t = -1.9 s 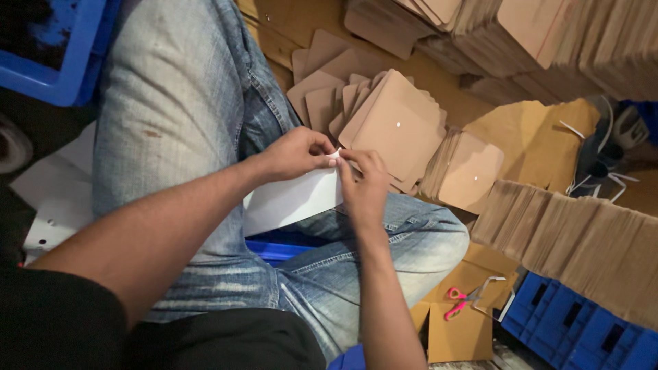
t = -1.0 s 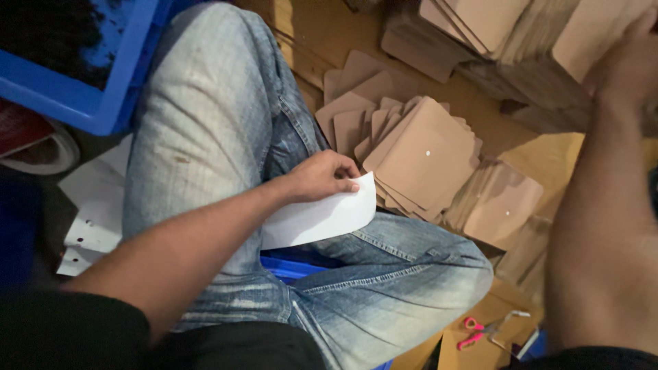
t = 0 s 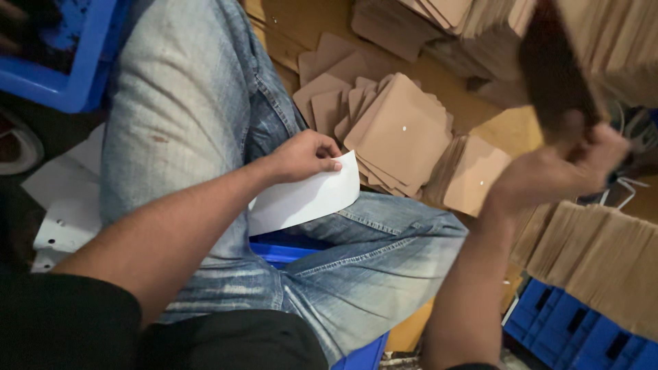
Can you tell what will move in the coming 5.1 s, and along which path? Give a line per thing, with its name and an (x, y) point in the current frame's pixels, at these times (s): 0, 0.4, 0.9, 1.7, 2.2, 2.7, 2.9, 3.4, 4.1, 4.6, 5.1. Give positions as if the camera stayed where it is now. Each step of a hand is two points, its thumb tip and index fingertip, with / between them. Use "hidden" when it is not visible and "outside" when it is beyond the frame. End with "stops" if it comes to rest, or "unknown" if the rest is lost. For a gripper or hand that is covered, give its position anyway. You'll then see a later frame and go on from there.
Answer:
brown card with red print: (555, 72) (565, 15) (481, 137) (390, 106) stops
brown card with faint print: hidden hidden (544, 19) (544, 19) (544, 19) (540, 7) (540, 15) (400, 135) stops
right hand: (581, 108)/(583, 135) (547, 44)/(566, 44) (448, 170)/(476, 139) (347, 165)/(350, 160) (483, 97)/(481, 98) (547, 18)/(552, 15) (509, 70)/(536, 20) (371, 162)/(384, 140) (349, 167)/(355, 164) (349, 165)/(351, 161) (361, 162)/(360, 161)

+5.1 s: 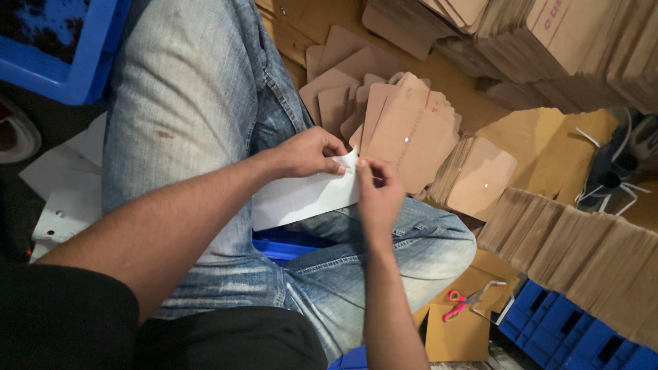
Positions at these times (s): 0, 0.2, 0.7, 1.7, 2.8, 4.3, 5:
brown card with magenta print: (561, 23) (561, 23) (565, 3) (413, 137) (413, 137) hidden hidden
right hand: (364, 161)/(364, 160) (450, 114)/(449, 117) outside (384, 167)/(393, 147) (589, 12)/(583, 26) (355, 165)/(358, 162) (582, 16)/(571, 22)

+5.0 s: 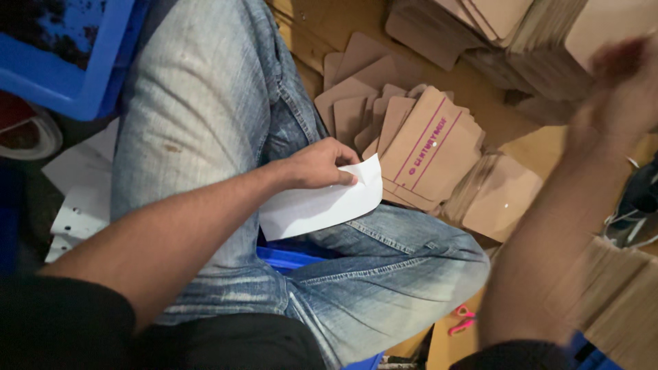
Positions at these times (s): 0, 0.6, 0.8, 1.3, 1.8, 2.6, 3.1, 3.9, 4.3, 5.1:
plain brown card: (607, 26) (601, 39) (630, 75) (439, 143) stops
plain brown card: hidden hidden hidden (602, 44) (602, 44) (612, 22) (609, 27) (553, 112) (603, 110) (622, 28)
right hand: (631, 31)/(616, 37) (558, 89)/(598, 54) (597, 135)/(642, 107) (391, 180)/(398, 172) (418, 165)/(411, 167) (544, 84)/(613, 31) (548, 89)/(648, 22) (557, 159)/(573, 147) (607, 158)/(607, 196) (587, 89)/(609, 64)

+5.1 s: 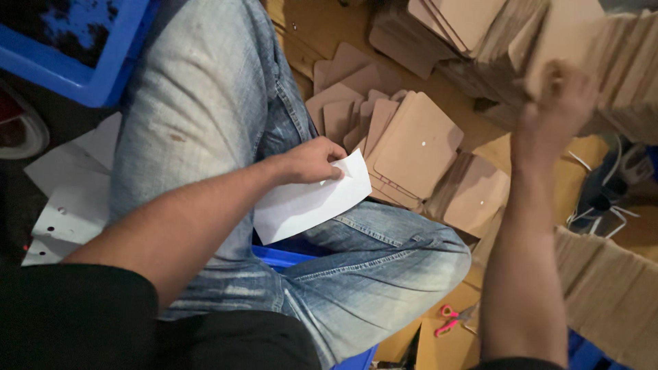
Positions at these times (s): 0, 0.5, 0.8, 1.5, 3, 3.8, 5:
plain brown card: (565, 43) (423, 143) (423, 143) (423, 143) hidden hidden hidden
plain brown card: hidden hidden hidden hidden (554, 57) (554, 57) (559, 44)
right hand: (542, 94)/(558, 73) (395, 177)/(407, 161) (354, 180)/(359, 178) (365, 181)/(363, 178) (392, 179)/(397, 170) (355, 183)/(358, 183) (584, 29)/(587, 29)

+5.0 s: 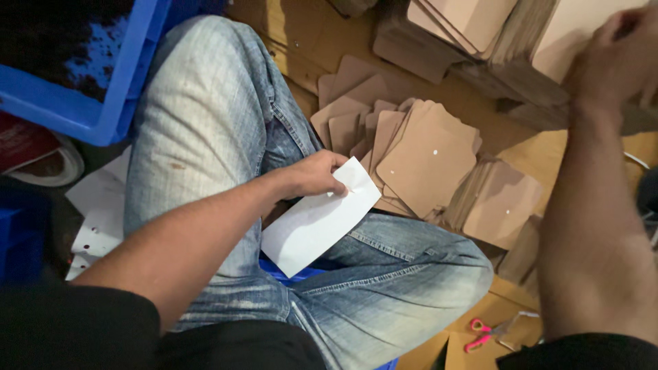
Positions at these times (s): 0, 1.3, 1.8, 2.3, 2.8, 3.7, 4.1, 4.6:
plain brown card: (586, 36) (425, 153) (425, 153) (425, 153) (425, 153) (425, 153) hidden hidden
plain brown card: hidden (570, 55) (570, 55) (570, 55) (587, 22) (474, 140) (438, 154) (438, 154)
right hand: (617, 17)/(621, 16) (386, 199)/(392, 195) (361, 202)/(364, 196) (389, 193)/(387, 194) (612, 23)/(614, 17) (448, 191)/(472, 166) (378, 198)/(382, 193) (366, 198)/(369, 195)

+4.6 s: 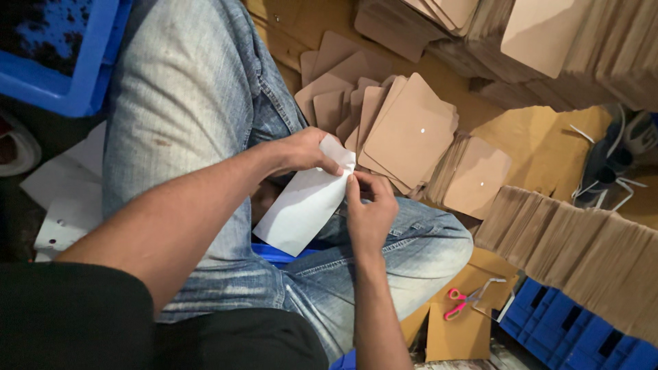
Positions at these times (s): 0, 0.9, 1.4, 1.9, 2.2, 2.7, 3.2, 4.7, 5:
plain brown card: (543, 27) (543, 27) (543, 27) (543, 27) (543, 27) (543, 27) (543, 27) (564, 70) (417, 129)
right hand: (352, 178)/(354, 174) (356, 177)/(352, 175) (353, 177)/(351, 174) (358, 176)/(351, 172) (353, 179)/(353, 173) (352, 178)/(354, 174) (350, 179)/(353, 172) (525, 120)/(563, 90) (383, 165)/(397, 144)

